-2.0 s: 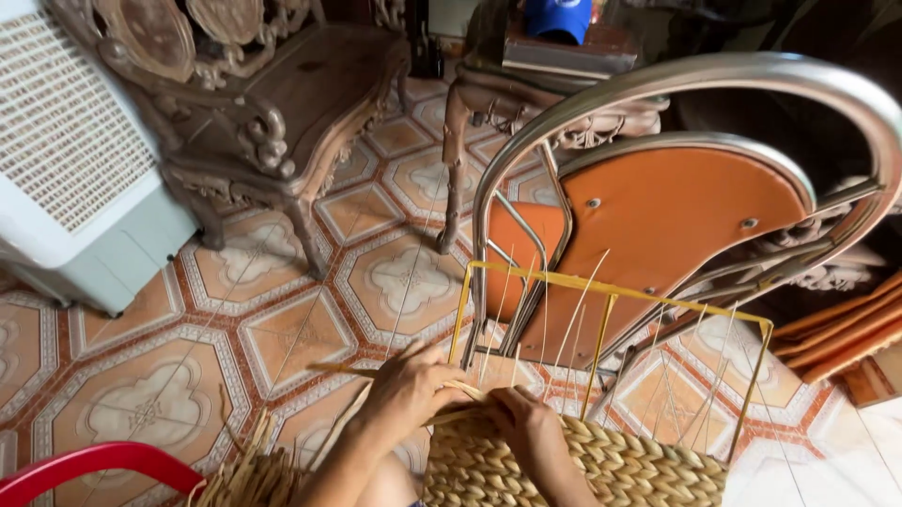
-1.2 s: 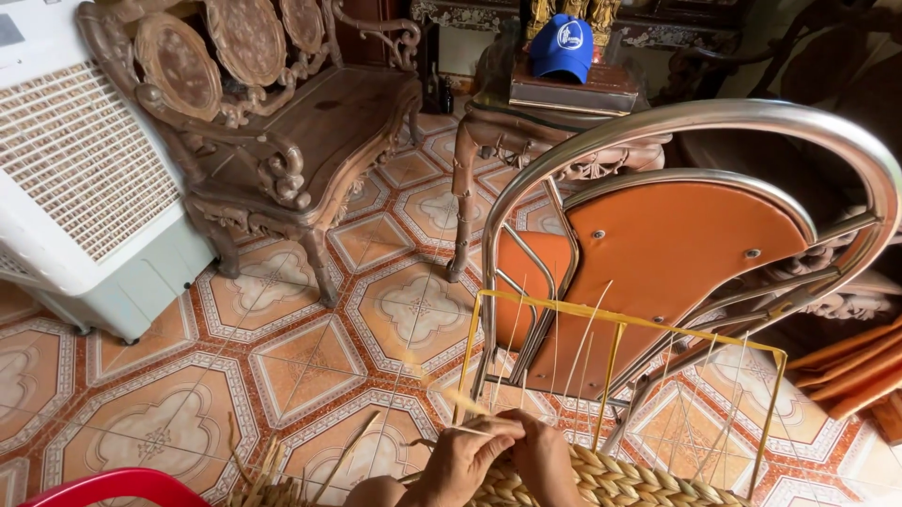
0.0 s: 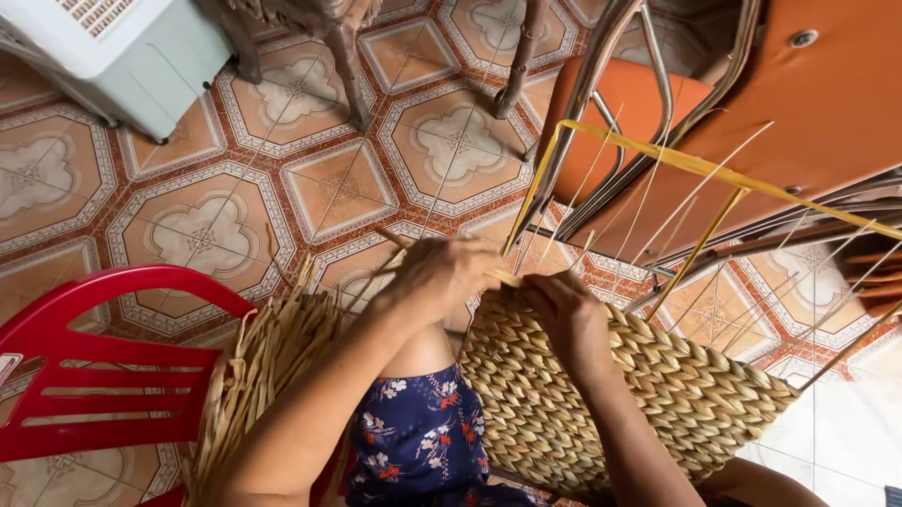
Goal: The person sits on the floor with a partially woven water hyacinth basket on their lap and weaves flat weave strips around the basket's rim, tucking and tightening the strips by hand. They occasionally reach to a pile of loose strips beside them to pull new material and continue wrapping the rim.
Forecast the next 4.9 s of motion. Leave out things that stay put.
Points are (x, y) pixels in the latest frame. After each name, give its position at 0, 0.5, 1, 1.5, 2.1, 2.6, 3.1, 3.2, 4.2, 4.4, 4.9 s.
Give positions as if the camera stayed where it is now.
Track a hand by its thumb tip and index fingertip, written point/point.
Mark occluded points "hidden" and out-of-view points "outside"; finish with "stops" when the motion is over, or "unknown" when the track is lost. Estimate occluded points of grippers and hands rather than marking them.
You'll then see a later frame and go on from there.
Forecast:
flat water hyacinth weaving strip: (458, 262) (515, 231) (436, 292) (483, 289) (466, 257) (534, 235) (485, 269) (433, 264) (523, 214) (480, 179) (499, 218)
left hand: (500, 286)/(497, 274) (539, 258)/(543, 260) (506, 287)/(525, 281) (468, 276)/(483, 252) (504, 263)/(493, 253) (520, 281)/(521, 273) (475, 259)/(461, 240) (501, 279)/(483, 259) (509, 236)/(524, 239) (505, 239)/(521, 242) (470, 219)/(471, 224)
right hand: (528, 289)/(527, 279) (551, 273)/(552, 277) (536, 275)/(530, 269) (537, 270)/(538, 270) (512, 274)/(516, 266) (533, 267)/(530, 263) (528, 259)/(531, 257) (531, 259)/(533, 255) (523, 253)/(523, 257) (512, 256)/(511, 267) (560, 257)/(551, 248)

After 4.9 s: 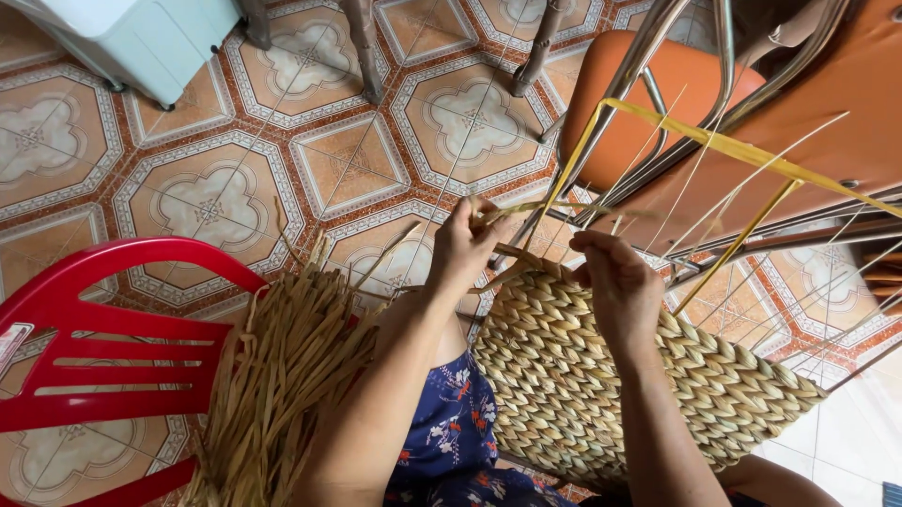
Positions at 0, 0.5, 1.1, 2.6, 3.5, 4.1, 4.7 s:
partially woven basket on yellow frame: (627, 369) (622, 375) (610, 380) (645, 389) (654, 386) (639, 383) (638, 384)
flat water hyacinth weaving strip: (524, 208) (479, 226) (442, 213) (549, 358) (526, 271) (607, 327) (599, 264)
left hand: (495, 207)/(495, 214) (474, 271)/(466, 280) (505, 258)/(510, 257) (533, 265)/(557, 259) (541, 265)/(566, 259) (552, 257)/(560, 254) (558, 272)/(564, 263)
right hand: (588, 251)/(578, 241) (518, 235)/(516, 221) (500, 226)/(510, 223) (534, 330)/(532, 313) (577, 291)/(584, 264) (656, 380)/(658, 376) (615, 281)/(608, 258)

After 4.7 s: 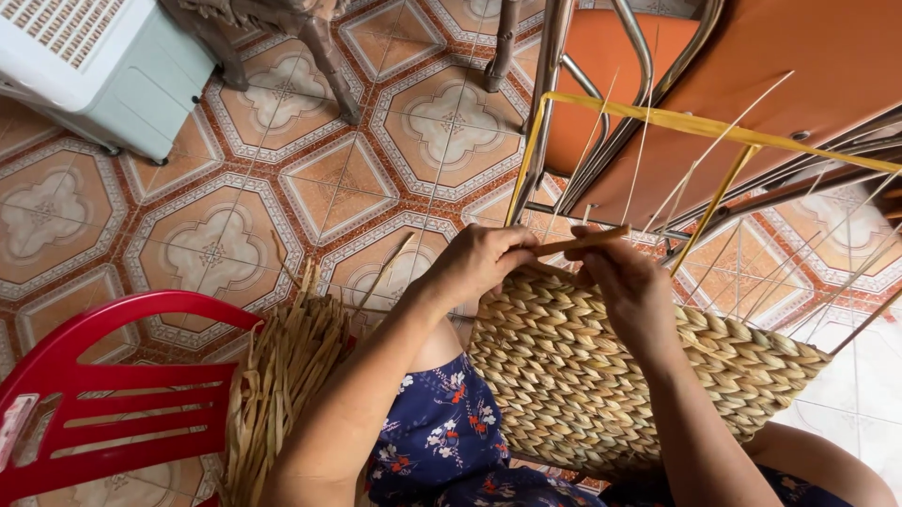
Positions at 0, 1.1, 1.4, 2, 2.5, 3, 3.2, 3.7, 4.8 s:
flat water hyacinth weaving strip: (571, 245) (569, 265) (554, 263) (636, 245) (628, 263) (611, 328) (622, 227) (664, 211) (623, 284)
left hand: (533, 260)/(538, 250) (539, 246)/(543, 222) (544, 248)/(544, 239) (549, 249)/(541, 248) (547, 250)/(541, 244) (557, 252)/(552, 257) (559, 255)/(564, 257) (575, 268)/(579, 252) (542, 265)/(542, 254)
right hand: (587, 260)/(579, 238) (544, 297)/(567, 270) (552, 283)/(564, 269) (586, 282)/(596, 261) (596, 297)/(586, 292) (566, 290)/(557, 283) (603, 260)/(602, 237) (594, 273)/(607, 265) unknown

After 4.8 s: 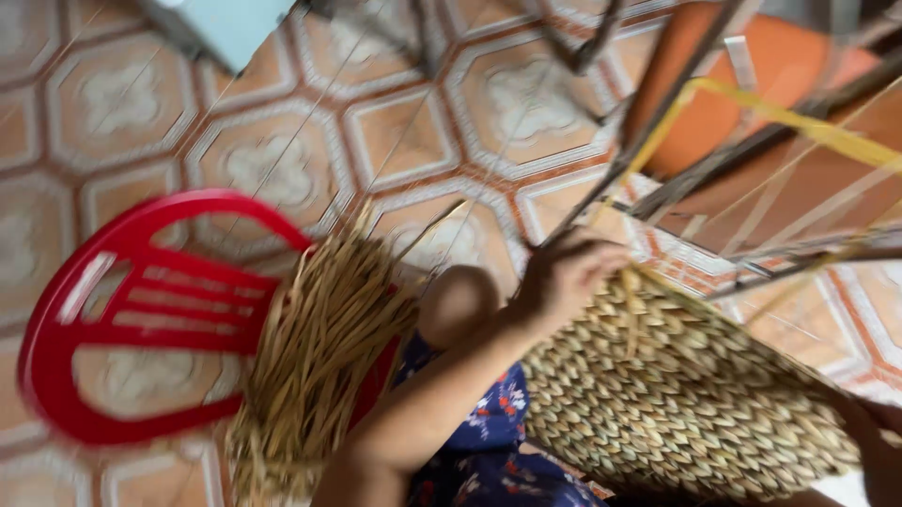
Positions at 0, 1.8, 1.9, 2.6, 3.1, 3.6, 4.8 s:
partially woven basket on yellow frame: (669, 373) (642, 351) (649, 365) (649, 365) (649, 365) (664, 379) (650, 383)
long dried water hyacinth strips: hidden (369, 227) (435, 275) (540, 375) (551, 379) hidden (782, 401)
left hand: (617, 258)/(623, 245) (372, 251)/(379, 244) (442, 275)/(447, 272) (678, 346)/(682, 339) (700, 374)/(725, 352) (623, 267)/(626, 254) (647, 261)/(648, 256)

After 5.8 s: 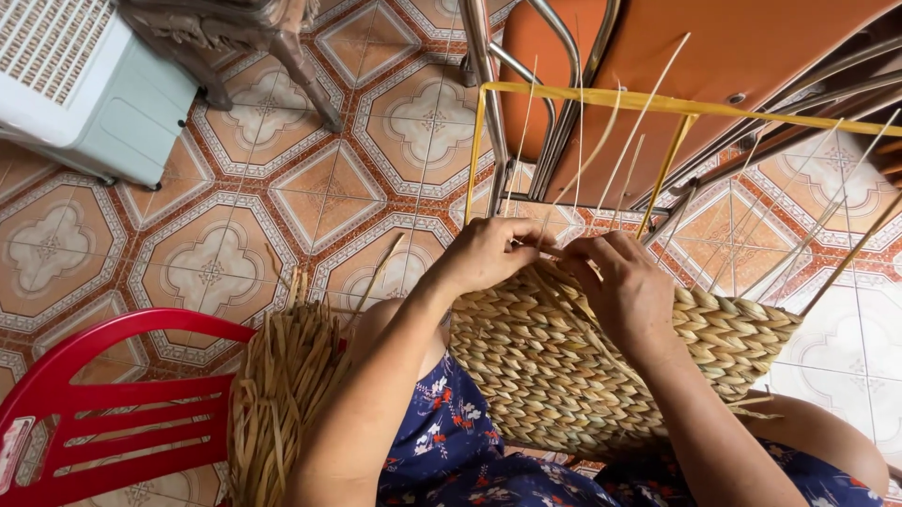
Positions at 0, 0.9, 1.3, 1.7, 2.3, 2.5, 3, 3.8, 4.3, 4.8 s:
long dried water hyacinth strips: (676, 359) (711, 347) (672, 296) (716, 255) (693, 357) (702, 356) (698, 344) (614, 328) (604, 326) (586, 323)
left hand: (538, 250)/(546, 247) (553, 261)/(559, 261) (547, 253)/(544, 249) (557, 247)/(556, 243) (559, 245)/(561, 238) (555, 247)/(551, 233) (572, 261)/(578, 262) (578, 260)/(582, 261) (576, 245)/(579, 235) (569, 261)/(568, 239)
right hand: (567, 265)/(576, 253) (588, 268)/(597, 265) (582, 261)/(583, 238) (634, 264)/(620, 266) (603, 280)/(615, 273) (584, 297)/(609, 286) (587, 269)/(595, 263) (613, 283)/(620, 263) (624, 277)/(635, 275) (600, 268)/(609, 257)

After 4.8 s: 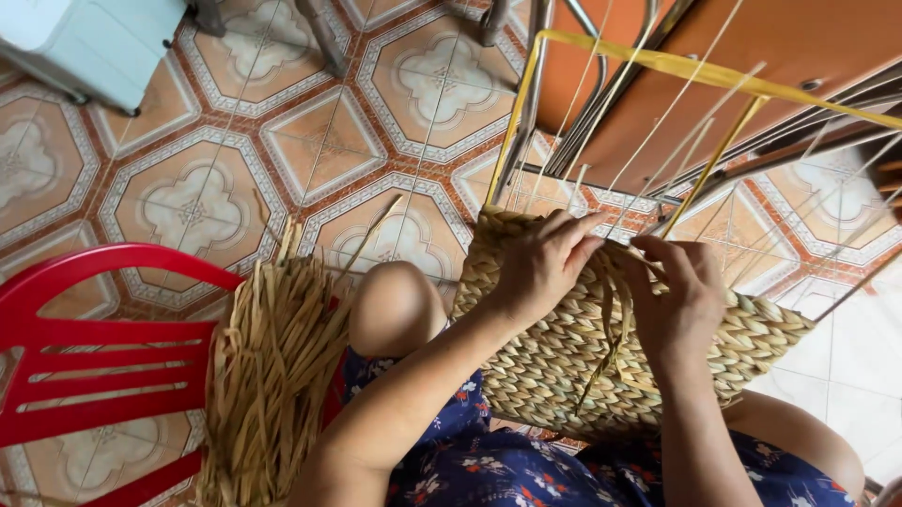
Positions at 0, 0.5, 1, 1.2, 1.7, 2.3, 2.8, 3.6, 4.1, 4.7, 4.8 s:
partially woven basket on yellow frame: (613, 331) (617, 330) (611, 297) (605, 292) (605, 291) (611, 317) (611, 317) (611, 317) (622, 326) (631, 325) (632, 327)
long dried water hyacinth strips: (617, 310) (620, 313) (628, 304) (628, 304) (628, 304) (628, 304) (628, 304) (628, 304) (628, 304) (631, 324) (632, 326)
pair of dried water hyacinth strips: hidden hidden hidden hidden (246, 304) (286, 262) (476, 377) (496, 401) (697, 314) (748, 332) (773, 338)
left hand: (602, 243)/(606, 219) (613, 226)/(609, 223) (316, 261)/(316, 250) (269, 302)/(266, 302) (259, 308)/(261, 306) (291, 241)/(309, 238) (596, 333)/(614, 356) (610, 390)/(606, 393) (596, 241)/(595, 225) (596, 250)/(598, 246) (598, 251)/(602, 249)
right hand: (632, 254)/(644, 245) (641, 256)/(652, 261) (708, 277)/(701, 269) (721, 297)/(716, 280) (730, 307)/(706, 301) (658, 312)/(655, 307) (656, 306)/(649, 292) (709, 307)/(695, 307) unknown

